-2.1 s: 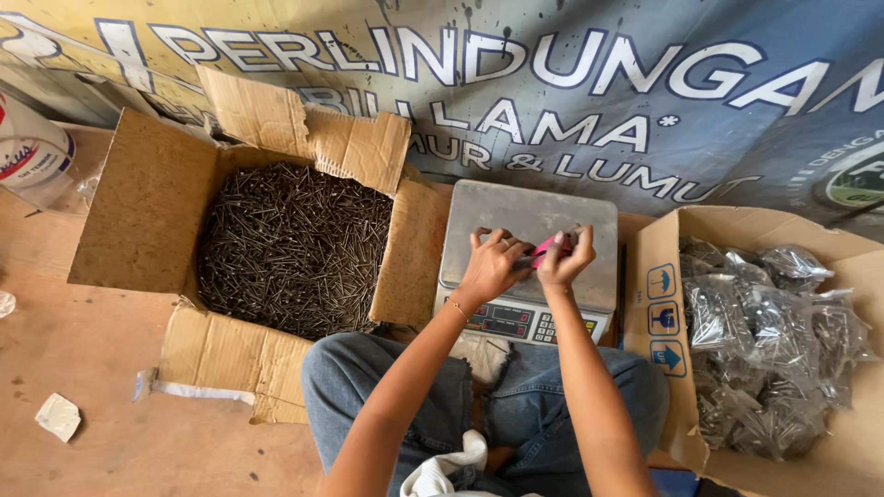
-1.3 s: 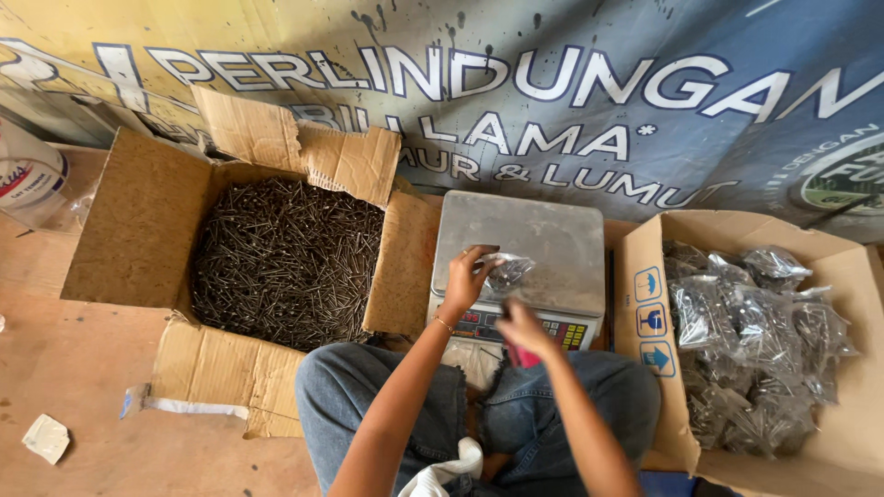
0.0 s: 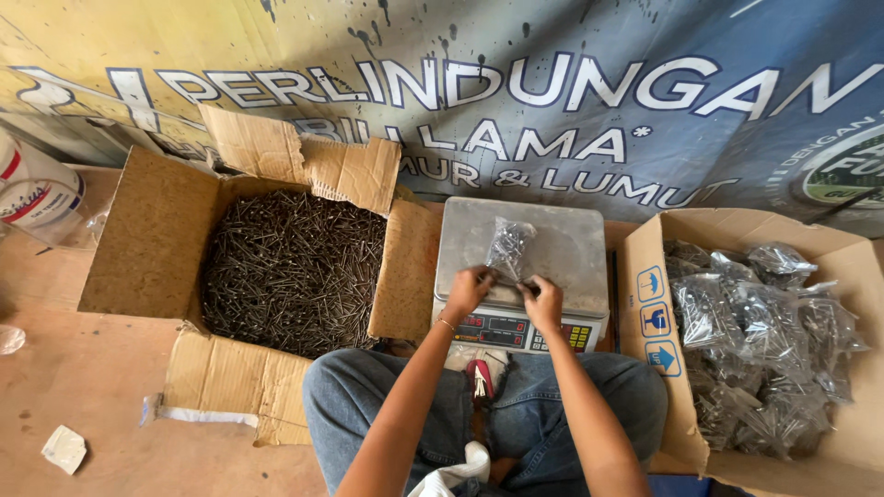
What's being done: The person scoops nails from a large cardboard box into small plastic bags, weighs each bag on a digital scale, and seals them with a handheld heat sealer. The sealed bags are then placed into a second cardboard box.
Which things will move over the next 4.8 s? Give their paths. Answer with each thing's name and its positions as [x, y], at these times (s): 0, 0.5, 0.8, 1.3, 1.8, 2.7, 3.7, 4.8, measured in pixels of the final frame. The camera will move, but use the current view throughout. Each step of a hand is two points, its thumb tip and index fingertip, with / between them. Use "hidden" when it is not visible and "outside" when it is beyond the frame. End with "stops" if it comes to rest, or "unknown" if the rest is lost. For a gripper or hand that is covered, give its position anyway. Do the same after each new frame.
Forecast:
sealed plastic bag of nails: [508, 251] [500, 253] [510, 277] [637, 314] outside [844, 323] hidden hidden
left hand: [496, 277]/[498, 274] [508, 269]/[488, 273] [513, 296]/[502, 293] [628, 343]/[618, 320] [860, 343]/[855, 292] [648, 329]/[650, 286] [467, 360]/[467, 355] [478, 380]/[458, 357]
right hand: [516, 283]/[523, 284] [509, 278]/[518, 274] [517, 303]/[522, 299] [631, 331]/[651, 329] outside [629, 323]/[651, 288] [475, 350]/[474, 346] [504, 327]/[504, 325]

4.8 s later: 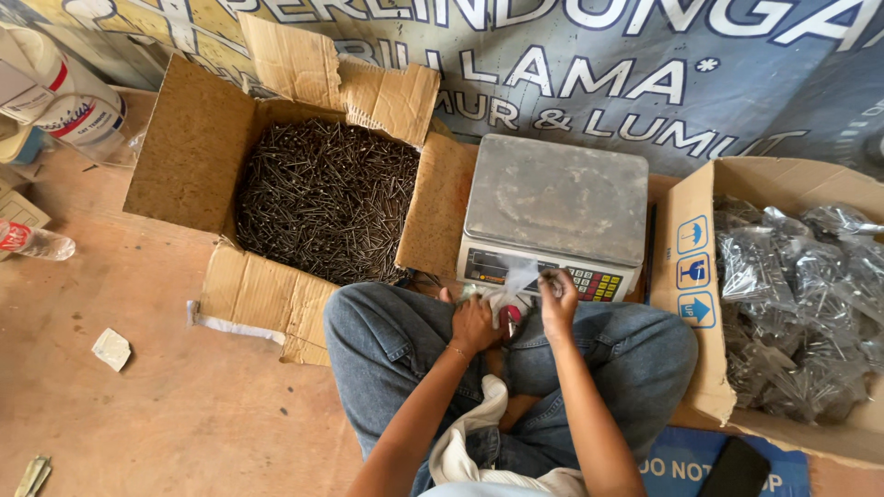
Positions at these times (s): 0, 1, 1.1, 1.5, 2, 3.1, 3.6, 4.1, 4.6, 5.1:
small clear open plastic bag: [522, 277] [390, 266] [363, 259] [309, 250] [291, 220] [318, 234] [312, 232] [328, 231] [330, 236] [284, 235]
left hand: [506, 331]/[486, 306] [402, 275]/[381, 261] [362, 272]/[346, 256] [305, 271]/[285, 251] [277, 232]/[269, 219] [299, 241]/[300, 235] [313, 232]/[277, 217] [320, 247]/[319, 234] [323, 250]/[327, 232] [281, 252]/[263, 232]
right hand: [540, 277]/[540, 274] [376, 274]/[378, 253] [357, 253]/[363, 240] [318, 277]/[302, 220] [312, 209]/[315, 212] [327, 206]/[331, 205] [323, 244]/[326, 204] [347, 236]/[337, 229] [346, 246]/[359, 244] [338, 294]/[315, 264]

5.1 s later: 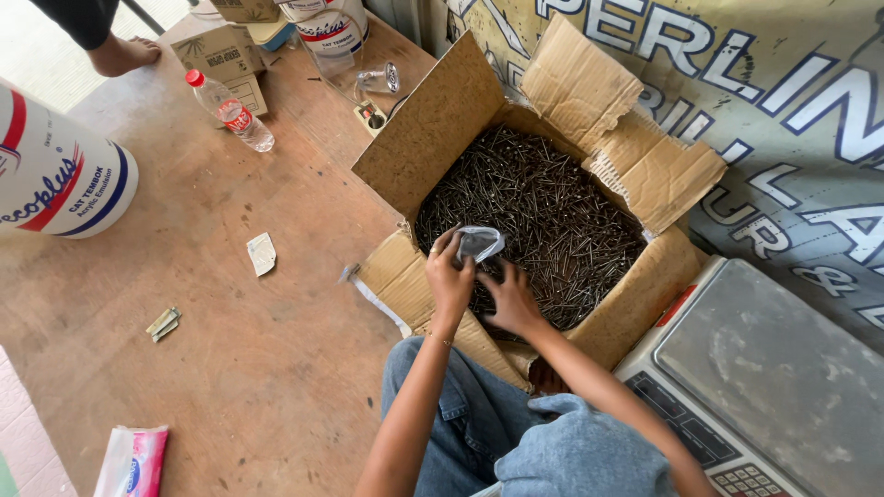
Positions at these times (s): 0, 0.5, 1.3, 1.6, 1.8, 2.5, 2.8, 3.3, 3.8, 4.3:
small clear open plastic bag: [479, 246] [474, 254] [480, 252] [487, 243] [513, 256] [523, 256] [521, 257] [505, 250] [494, 251] [496, 251]
handful of nails: hidden hidden [491, 286] [531, 272] [540, 265] [527, 252] hidden hidden hidden hidden
left hand: [467, 259]/[463, 233] [462, 266]/[459, 240] [471, 264]/[467, 238] [478, 258]/[469, 228] [503, 271]/[505, 242] [520, 271]/[521, 241] [518, 272]/[521, 239] [496, 261]/[498, 230] [483, 260]/[488, 231] [485, 259]/[487, 231]
right hand: [484, 315]/[479, 275] [476, 312]/[473, 275] [492, 297]/[486, 279] [534, 288]/[533, 272] [551, 279]/[547, 259] [539, 269]/[529, 251] [532, 256]/[522, 233] [532, 259]/[533, 249] [483, 306]/[486, 278] [496, 302]/[496, 284]

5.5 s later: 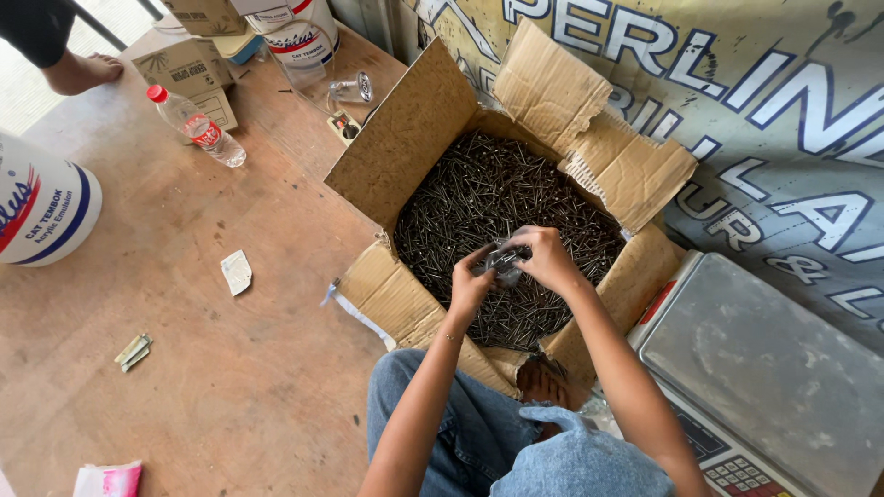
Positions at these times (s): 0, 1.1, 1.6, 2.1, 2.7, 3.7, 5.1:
small clear open plastic bag: [503, 264] [488, 270] [487, 269] [487, 270] [484, 271] [486, 270] [491, 275]
handful of nails: hidden hidden hidden [512, 282] [486, 264] hidden hidden
left hand: [497, 271]/[497, 245] [471, 273]/[479, 256] [474, 276]/[480, 249] [475, 276]/[479, 249] [474, 275]/[477, 248] [471, 274]/[475, 247] [480, 280]/[487, 252]
right hand: [515, 265]/[504, 250] [486, 344]/[486, 297] [495, 334]/[484, 309] [524, 302]/[514, 282] [501, 270]/[487, 254] [515, 280]/[519, 273] [515, 272]/[511, 260]

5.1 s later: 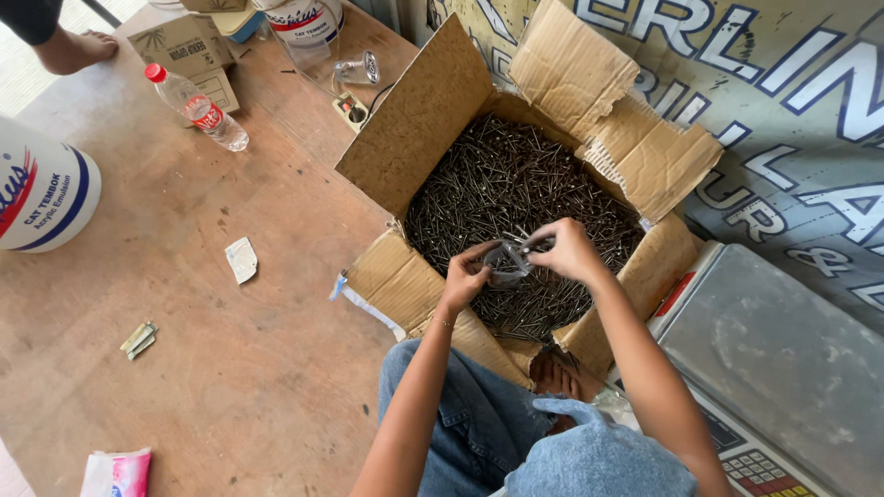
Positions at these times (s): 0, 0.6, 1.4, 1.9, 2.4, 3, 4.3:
right hand: [531, 261]/[526, 248] [516, 253]/[510, 238] [506, 235]/[495, 188] [514, 224]/[490, 200] [509, 238]/[493, 205] [511, 232]/[504, 215] [529, 316]/[530, 303]

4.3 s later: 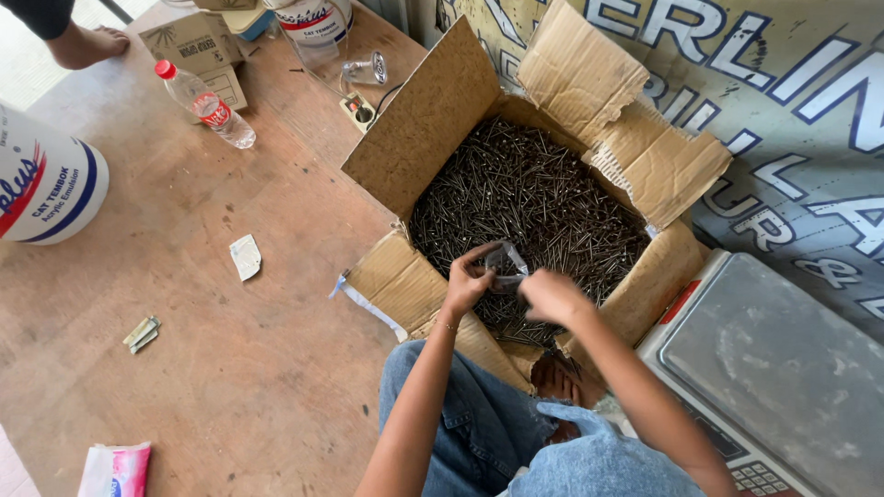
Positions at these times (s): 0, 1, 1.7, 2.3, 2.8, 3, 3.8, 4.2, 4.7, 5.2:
left hand: [495, 271]/[499, 246] [496, 272]/[503, 247] [499, 276]/[506, 247] [501, 274]/[504, 246] [498, 273]/[503, 245] [497, 269]/[504, 246] [490, 273]/[502, 265] [498, 281]/[504, 254] stops
right hand: [532, 325]/[534, 312] [508, 314]/[495, 312] [529, 285]/[525, 256] [527, 272]/[516, 251] [508, 252]/[510, 244] [521, 271]/[532, 270] [535, 297]/[534, 285] [506, 310]/[532, 285] [511, 320]/[534, 304] [547, 324]/[541, 310]

